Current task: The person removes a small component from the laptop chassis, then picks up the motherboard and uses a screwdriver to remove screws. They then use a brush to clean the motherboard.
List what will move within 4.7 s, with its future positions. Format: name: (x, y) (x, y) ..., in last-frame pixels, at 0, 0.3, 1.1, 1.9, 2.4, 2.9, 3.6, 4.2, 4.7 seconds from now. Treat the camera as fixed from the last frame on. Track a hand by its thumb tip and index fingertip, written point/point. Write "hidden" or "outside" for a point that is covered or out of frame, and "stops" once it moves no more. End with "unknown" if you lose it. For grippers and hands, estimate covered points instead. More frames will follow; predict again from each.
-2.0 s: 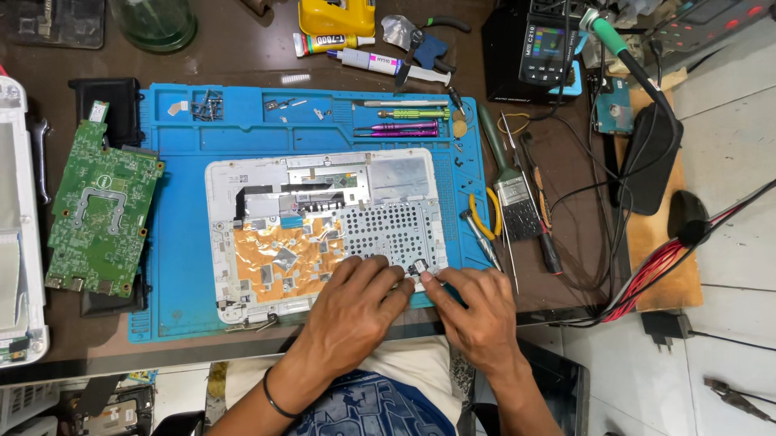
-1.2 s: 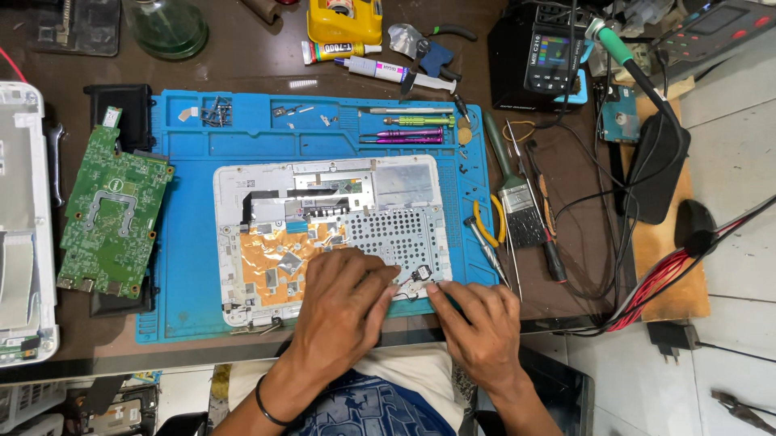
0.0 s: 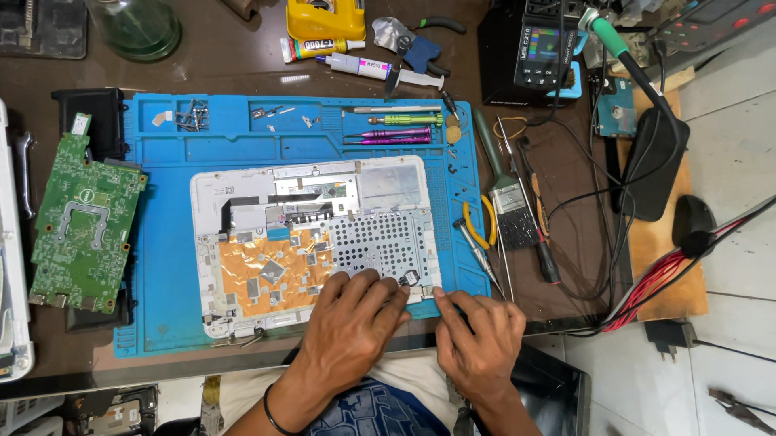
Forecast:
black display cable with flat connector: (242, 340) (242, 340) (242, 340) (255, 339) (250, 329) (255, 318) (253, 308) (256, 313) (250, 310)
left hand: (412, 315)/(406, 295) (400, 308)/(405, 298) (151, 374)/(157, 355) (207, 367)/(205, 359) (198, 368)/(200, 361) (205, 361)/(210, 352) (245, 355)/(245, 340) (238, 353)/(246, 337) (229, 350)/(232, 343)
right hand: (454, 315)/(438, 297) (450, 311)/(438, 296) (340, 348)/(334, 343) (273, 366)/(271, 360) (251, 330)/(252, 327) (263, 326)/(246, 314) (254, 317)/(247, 318) (253, 315)/(253, 318) (278, 339)/(258, 333)

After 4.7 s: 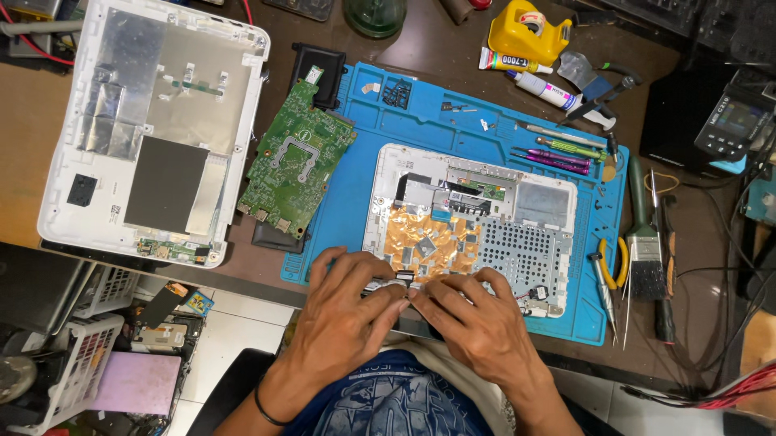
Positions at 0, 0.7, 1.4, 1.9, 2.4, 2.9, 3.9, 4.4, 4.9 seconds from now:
left hand: (403, 306)/(401, 300) (401, 278)/(406, 280) (395, 299)/(389, 306) (398, 284)/(396, 286) (398, 276)/(406, 279) (394, 277)/(400, 279) (405, 278)/(416, 272) (338, 273)/(349, 264) (369, 308)/(362, 295)
right hand: (434, 311)/(416, 299) (437, 310)/(413, 298) (448, 313)/(417, 301) (451, 315)/(417, 301) (442, 314)/(414, 299) (437, 300)/(411, 298) (444, 304)/(414, 295) (429, 315)/(418, 293) (390, 310)/(400, 306)

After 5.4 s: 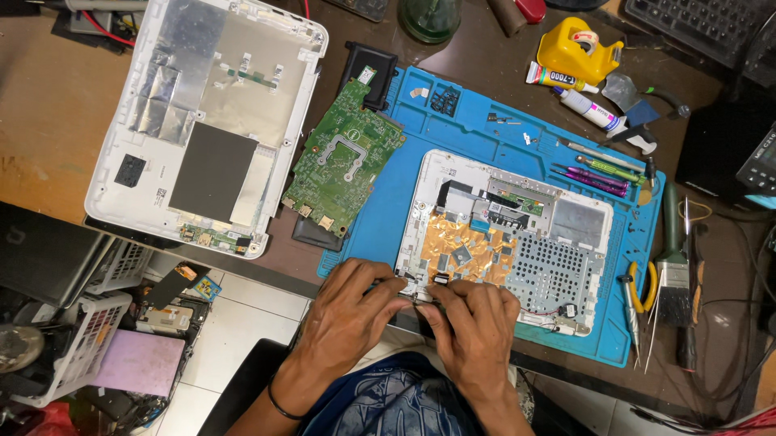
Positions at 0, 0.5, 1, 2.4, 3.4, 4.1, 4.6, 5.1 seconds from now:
left hand: (409, 307)/(404, 291) (406, 302)/(401, 299) (409, 292)/(395, 304) (417, 288)/(399, 297) (413, 311)/(404, 296) (410, 294)/(397, 290) (410, 291)/(396, 289) (399, 293)/(395, 283)
right hand: (424, 313)/(431, 294) (422, 313)/(426, 295) (424, 300)/(428, 299) (436, 344)/(428, 300) (456, 319)/(445, 305) (438, 317)/(427, 289) (416, 305)/(435, 290) (411, 297)/(429, 289)

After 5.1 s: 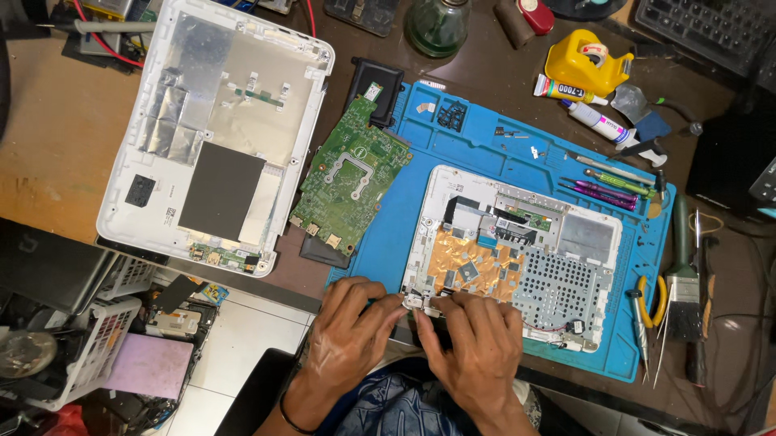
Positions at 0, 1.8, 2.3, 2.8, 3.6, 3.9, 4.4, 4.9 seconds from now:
left hand: (405, 314)/(402, 304) (297, 339)/(306, 329) unknown
right hand: (418, 317)/(436, 309) (519, 380)/(522, 377) (507, 382)/(519, 368) (546, 417)/(538, 403) outside outside outside outside

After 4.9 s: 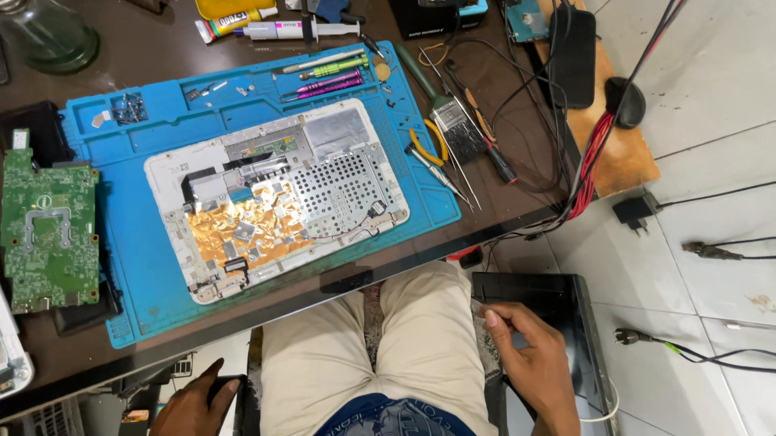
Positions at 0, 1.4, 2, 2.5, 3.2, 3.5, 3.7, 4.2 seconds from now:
left hand: (237, 380)/(221, 365) (235, 391)/(218, 374) (229, 394)/(215, 379) (226, 398)/(214, 379) (228, 396)/(214, 376) (230, 394)/(217, 371) (231, 392)/(218, 371) (228, 403)/(214, 381)
right hand: (492, 323)/(482, 323) (463, 384)/(454, 373) (429, 380)/(421, 370) (416, 386)/(409, 374) (406, 395)/(400, 383) (403, 394)/(398, 383) (403, 394)/(397, 383) (396, 377)/(391, 369)

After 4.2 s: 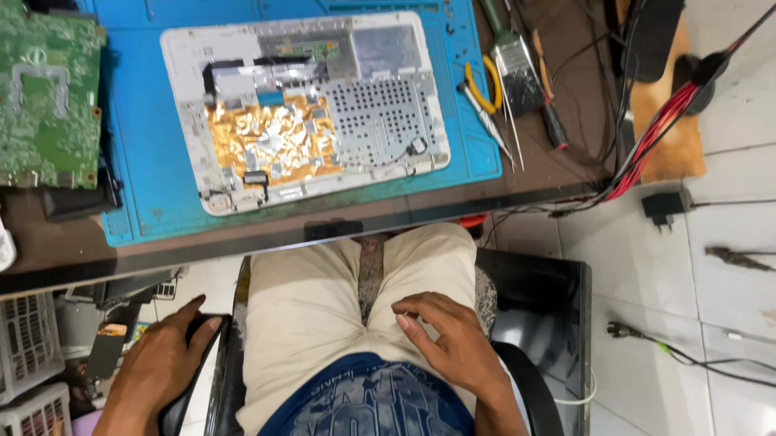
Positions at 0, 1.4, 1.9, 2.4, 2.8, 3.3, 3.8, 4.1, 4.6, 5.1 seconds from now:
long screwdriver with black and red handle: (544, 99) (544, 99) (544, 99) (544, 99) (544, 99) (543, 92) (566, 83) (599, 82) (490, 173) (415, 171)
left hand: (215, 325)/(202, 303) (170, 300)/(167, 304) unknown
right hand: (404, 325)/(397, 318) (555, 147)/(559, 134) (552, 132)/(568, 120) (544, 130)/(566, 120) (550, 139)/(563, 125) (561, 114)/(570, 110) (592, 107)/(596, 102) (655, 98)/(629, 102) (569, 160)/(537, 165) (412, 192)/(407, 163)

